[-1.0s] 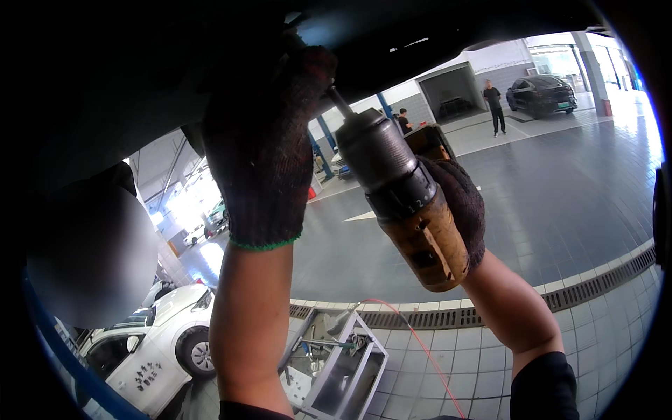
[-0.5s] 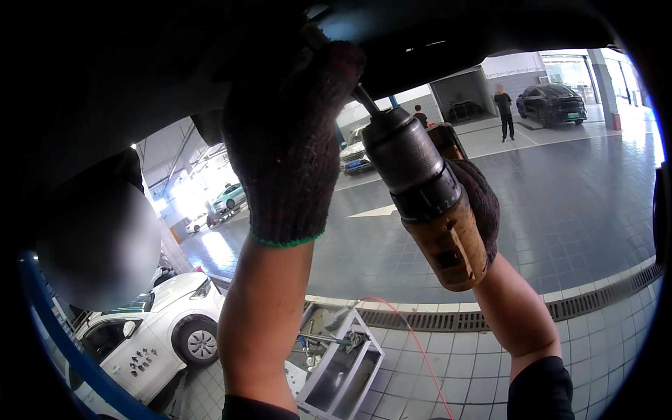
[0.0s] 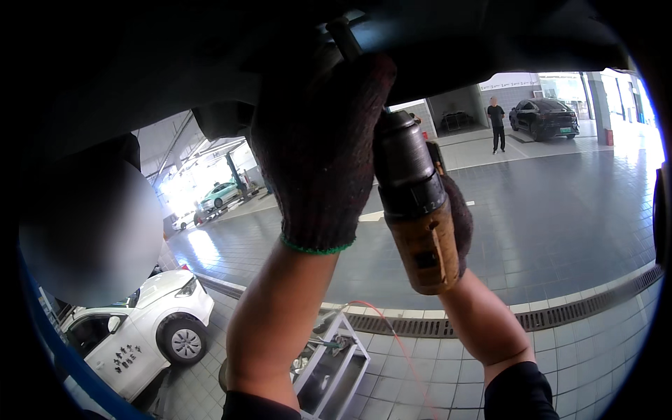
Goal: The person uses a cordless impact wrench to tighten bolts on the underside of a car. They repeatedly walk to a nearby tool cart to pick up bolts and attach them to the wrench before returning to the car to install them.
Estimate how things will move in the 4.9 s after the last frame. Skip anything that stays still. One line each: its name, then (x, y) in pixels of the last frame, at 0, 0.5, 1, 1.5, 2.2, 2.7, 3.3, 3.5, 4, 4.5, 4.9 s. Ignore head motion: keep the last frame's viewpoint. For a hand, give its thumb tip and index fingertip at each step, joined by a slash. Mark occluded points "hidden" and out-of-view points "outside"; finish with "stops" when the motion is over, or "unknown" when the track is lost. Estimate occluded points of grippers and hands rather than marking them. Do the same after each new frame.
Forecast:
yellow and black cordless impact wrench: (416, 199) (412, 198) (431, 194) (437, 305) (479, 414) (441, 406) (391, 412) (392, 415) outside outside outside
left hand: (393, 69)/(345, 47) (391, 96)/(374, 89) (404, 83)/(378, 73) (403, 328)/(396, 314) outside (290, 419)/(286, 419) (285, 394)/(287, 394) (287, 394)/(287, 394) (285, 381)/(286, 383) (304, 375)/(306, 378) outside
right hand: (404, 211)/(409, 176) (401, 199)/(394, 180) (428, 205)/(425, 177) (435, 298)/(436, 280) outside (447, 419)/(457, 413) outside outside outside outside outside

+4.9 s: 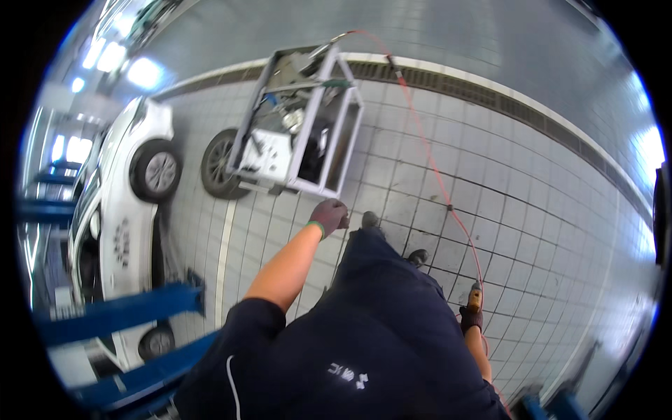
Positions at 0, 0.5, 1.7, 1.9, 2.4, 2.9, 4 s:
yellow and black cordless impact wrench: (476, 299) (452, 274) (276, 106) stops
left hand: (344, 206)/(345, 208) (283, 256)/(283, 253) (226, 272)/(231, 274) (215, 211)/(221, 212) (239, 145)/(250, 142) (249, 125)/(252, 125) (249, 148)/(253, 140)
right hand: (459, 307)/(469, 306) (444, 288)/(454, 279) (274, 108)/(269, 102) (256, 150)/(255, 139) (250, 151)/(253, 148) (260, 192)/(266, 192) (256, 255)/(264, 254)

